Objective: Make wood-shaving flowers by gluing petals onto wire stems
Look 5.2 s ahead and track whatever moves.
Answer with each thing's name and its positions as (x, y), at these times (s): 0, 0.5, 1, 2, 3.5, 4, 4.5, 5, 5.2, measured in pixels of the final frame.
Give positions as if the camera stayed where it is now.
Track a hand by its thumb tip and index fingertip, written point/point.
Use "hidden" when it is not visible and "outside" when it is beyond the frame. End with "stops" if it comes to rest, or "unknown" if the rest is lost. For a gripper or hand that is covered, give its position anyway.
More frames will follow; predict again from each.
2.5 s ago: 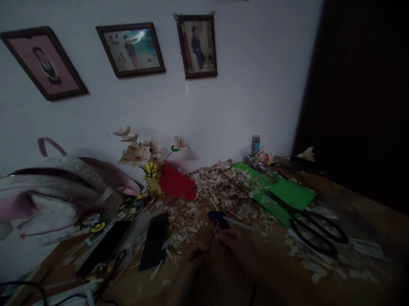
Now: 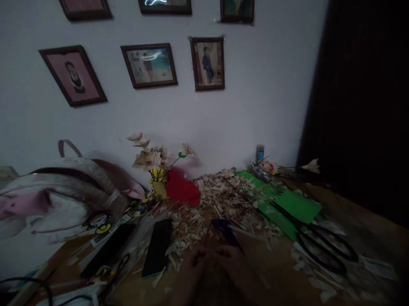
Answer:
right hand: (210, 253)/(209, 256) (213, 256)/(211, 254) (214, 259)/(212, 251) (213, 258)/(210, 253) (214, 253)/(208, 257) (213, 257)/(208, 257) (214, 257)/(207, 258) (215, 260)/(209, 260) (215, 256)/(212, 260)

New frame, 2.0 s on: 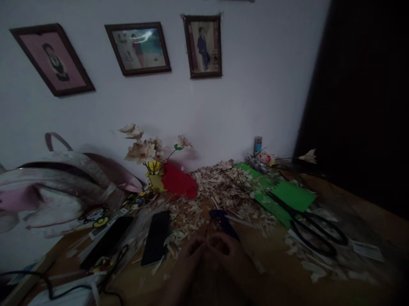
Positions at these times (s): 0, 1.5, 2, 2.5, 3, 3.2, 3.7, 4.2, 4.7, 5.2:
thin wire flower stem: (206, 230) (206, 233) (206, 233) (207, 233) (207, 233) (206, 232) (205, 230) (197, 227) (206, 233) (206, 232)
small wood-shaving petal: (206, 241) (210, 245) (208, 242) (207, 240) (207, 243) (207, 241) (205, 239) (198, 237) hidden hidden
right hand: (210, 248)/(208, 243) (211, 243)/(206, 247) (210, 247)/(205, 247) (211, 247)/(204, 248) (212, 250)/(207, 250) (212, 246)/(209, 249) (211, 241)/(212, 248) (212, 253)/(213, 261) (207, 244)/(207, 251) (208, 244)/(208, 251)

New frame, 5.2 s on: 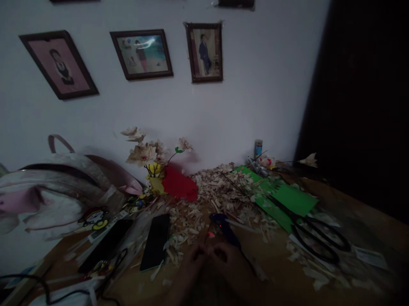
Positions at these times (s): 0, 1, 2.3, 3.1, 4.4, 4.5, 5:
left hand: (208, 256)/(207, 256) (209, 251)/(210, 259) (208, 251)/(208, 256) (207, 250)/(207, 255) (208, 248)/(207, 257) (207, 248)/(206, 257) (209, 251)/(207, 258)

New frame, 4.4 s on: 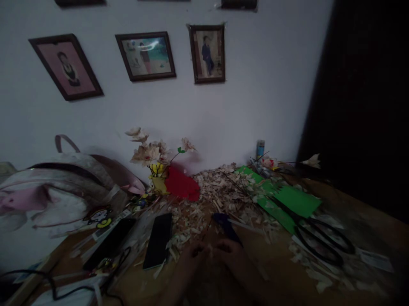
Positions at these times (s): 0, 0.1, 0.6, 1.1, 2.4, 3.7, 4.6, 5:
thin wire flower stem: (205, 233) (205, 233) (207, 236) (208, 235) (208, 235) (207, 237) (196, 227) (207, 238)
left hand: (210, 247)/(209, 256) (209, 247)/(208, 256) (211, 250)/(209, 257) (211, 251)/(210, 257) (211, 249)/(210, 257) (209, 249)/(211, 255) (201, 241)/(198, 238) (209, 250)/(201, 256)
right hand: (212, 249)/(211, 251) (212, 249)/(211, 250) (211, 249)/(211, 253) (209, 249)/(210, 252) (212, 255)/(211, 257) (212, 249)/(209, 250) (217, 246)/(214, 245) (218, 244)/(215, 243)

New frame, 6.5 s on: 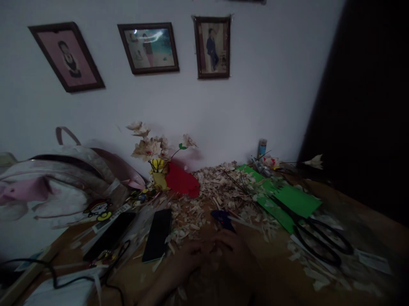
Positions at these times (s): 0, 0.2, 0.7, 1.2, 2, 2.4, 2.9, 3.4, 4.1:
thin wire flower stem: (212, 242) (211, 242) (213, 235) (213, 236) (204, 231) (205, 226) (206, 229) (201, 229) (197, 229)
left hand: (210, 257)/(209, 260) (208, 258)/(214, 250) (210, 255)/(215, 250) (210, 255)/(216, 251) (203, 238)/(202, 238) (206, 243)/(207, 240) (207, 242)/(209, 246) (204, 239)/(205, 243) (200, 235)/(200, 244)
right hand: (217, 243)/(207, 246) (217, 243)/(207, 245) (216, 240)/(210, 238) (215, 240)/(209, 239) (212, 250)/(207, 251) (211, 247)/(209, 246) (210, 244)/(211, 243) (230, 221)/(226, 225) (227, 227)/(227, 224)

